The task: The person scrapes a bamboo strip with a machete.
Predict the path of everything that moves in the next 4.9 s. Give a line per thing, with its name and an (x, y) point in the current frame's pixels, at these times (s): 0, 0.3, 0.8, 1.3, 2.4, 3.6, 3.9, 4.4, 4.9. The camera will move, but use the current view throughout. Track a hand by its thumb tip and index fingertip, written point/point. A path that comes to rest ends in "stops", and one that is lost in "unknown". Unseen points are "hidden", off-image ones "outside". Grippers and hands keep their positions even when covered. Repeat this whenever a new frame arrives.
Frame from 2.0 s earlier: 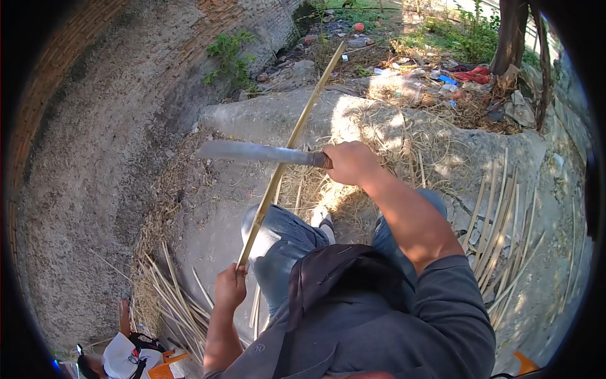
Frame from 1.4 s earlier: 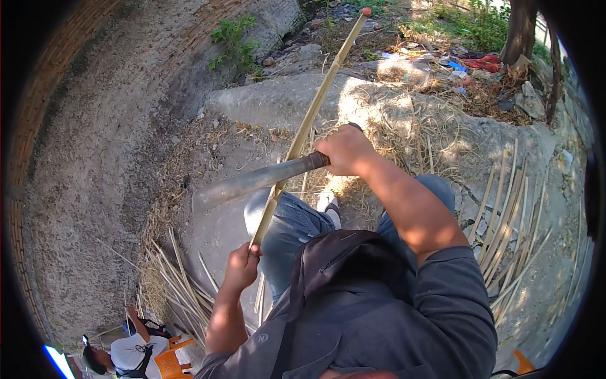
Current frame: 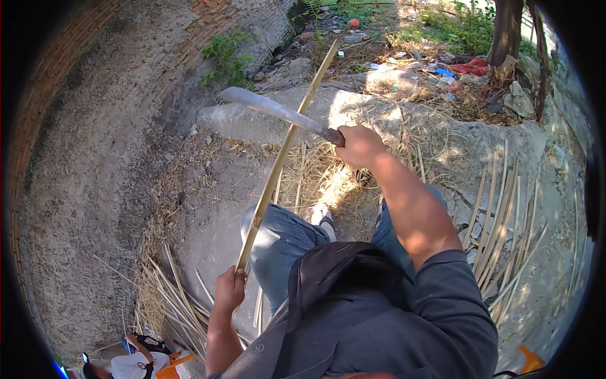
machete: (292, 117) (279, 176) (278, 177) (266, 169) (313, 57) (273, 188) (272, 191) (278, 189) (276, 142)
long bamboo strip: (279, 165) (277, 157) (284, 155) (272, 150) (274, 155) (271, 157) (274, 159) (277, 163) (276, 167)
left hand: (242, 267)/(244, 274) (244, 266)/(248, 275) (250, 251)/(253, 260) (250, 250)/(253, 259) (247, 255)/(252, 265) (250, 253)/(256, 264) (254, 252)/(259, 262) stops
right hand: (342, 147)/(345, 142) (330, 167)/(327, 161) (327, 165)/(325, 161) (324, 166)/(325, 159) (332, 126)/(347, 128) (319, 179)/(318, 167) (319, 182)/(316, 171) (321, 180)/(319, 170) (329, 160)/(330, 151)

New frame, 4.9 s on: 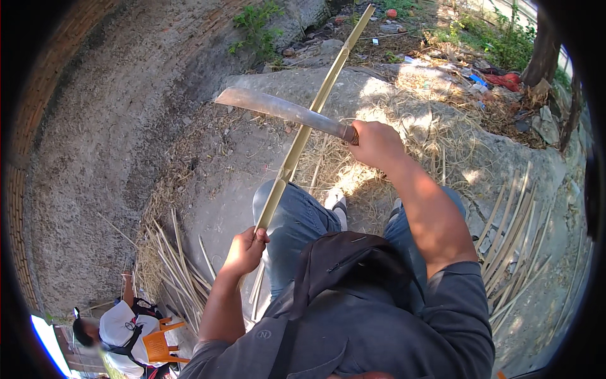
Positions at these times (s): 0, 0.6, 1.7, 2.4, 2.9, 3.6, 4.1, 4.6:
machete: (303, 116) (290, 155) (290, 159) (298, 143) (290, 164) (313, 151) (323, 107) (335, 101)
long bamboo strip: (299, 142) (306, 137) (304, 143) (299, 148) (297, 150) (288, 186) (291, 187) (292, 192)
left hand: (265, 225)/(266, 237) (274, 217)/(276, 233) (268, 220)/(267, 231) (262, 221)/(261, 228) (251, 236)/(252, 240) (254, 271)/(254, 276) (249, 272)/(250, 277) (246, 271)/(245, 278)
right hand: (356, 143)/(359, 135) (341, 158)/(341, 151) (345, 154)/(346, 148) (348, 152)/(348, 146) (344, 158)/(343, 152) (366, 158)/(364, 154) (368, 140)/(368, 135) (383, 126)/(383, 123)

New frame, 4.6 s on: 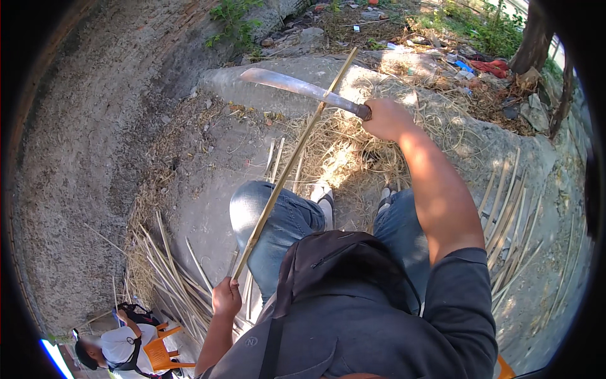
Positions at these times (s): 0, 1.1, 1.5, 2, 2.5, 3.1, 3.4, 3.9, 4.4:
machete: (317, 93) (319, 94) (361, 65) (381, 56) (416, 64) (358, 28) (324, 34) (315, 48) (320, 52)
long bamboo strip: (276, 189) (275, 185) (273, 196) (274, 185) (259, 147) (245, 109) (275, 100) (310, 115) (302, 138)
left hand: (236, 275)/(236, 282) (234, 277)/(234, 282) (229, 274)/(229, 281) (230, 274)/(232, 281) (225, 256)/(236, 270) (227, 166)/(241, 183) (268, 147)/(268, 156) (307, 155)/(288, 138) (250, 270)/(228, 243)
right hand: (370, 118)/(370, 114) (376, 118)/(376, 113) (393, 109)/(396, 105) (404, 103)/(404, 102) (413, 99)/(417, 104) (357, 84)/(367, 90) (329, 103)/(333, 98) (320, 122)/(315, 112) (324, 122)/(316, 108)

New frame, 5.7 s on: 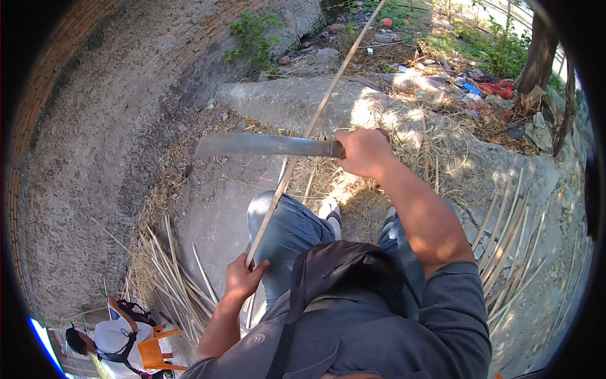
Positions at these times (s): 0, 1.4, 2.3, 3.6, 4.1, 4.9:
machete: (294, 146) (283, 173) (305, 108) (323, 123) (317, 139) (309, 177)
long bamboo strip: (292, 165) (284, 162) (292, 165) (303, 169) (299, 172) (301, 188)
left hand: (269, 261)/(254, 269) (276, 240)/(262, 242) (275, 252)/(262, 254) (256, 264)/(248, 271) (258, 285)/(252, 293) (256, 286)/(256, 297)
right hand: (343, 158)/(344, 152) (342, 168)/(338, 162) (354, 143)/(356, 138) (369, 137)/(372, 131) (366, 145)/(367, 134) (360, 167)/(354, 162)

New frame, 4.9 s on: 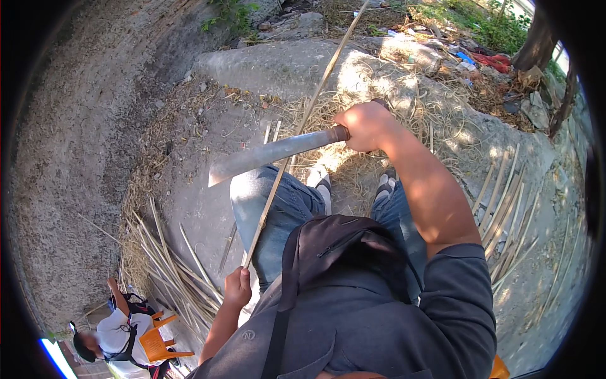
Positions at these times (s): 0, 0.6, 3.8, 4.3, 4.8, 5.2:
machete: (298, 144) (315, 81) hidden hidden hidden (287, 138)
long bamboo strip: (289, 155) (285, 148) (280, 165) (277, 164) (276, 158) (282, 156)
right hand: (356, 132)/(349, 127) (368, 114)/(366, 109) unknown

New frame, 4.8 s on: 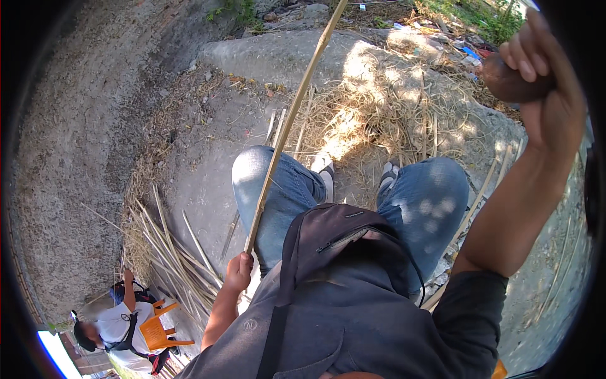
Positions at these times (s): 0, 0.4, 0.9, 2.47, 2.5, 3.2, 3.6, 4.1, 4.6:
machete: hidden (294, 122) (287, 150) (300, 111) (309, 92) (299, 125) (300, 126) (308, 97) (322, 56)
long bamboo strip: (281, 144) (287, 142) (283, 155) (287, 138) (289, 137) (289, 143) (290, 145) (294, 143) (294, 139)

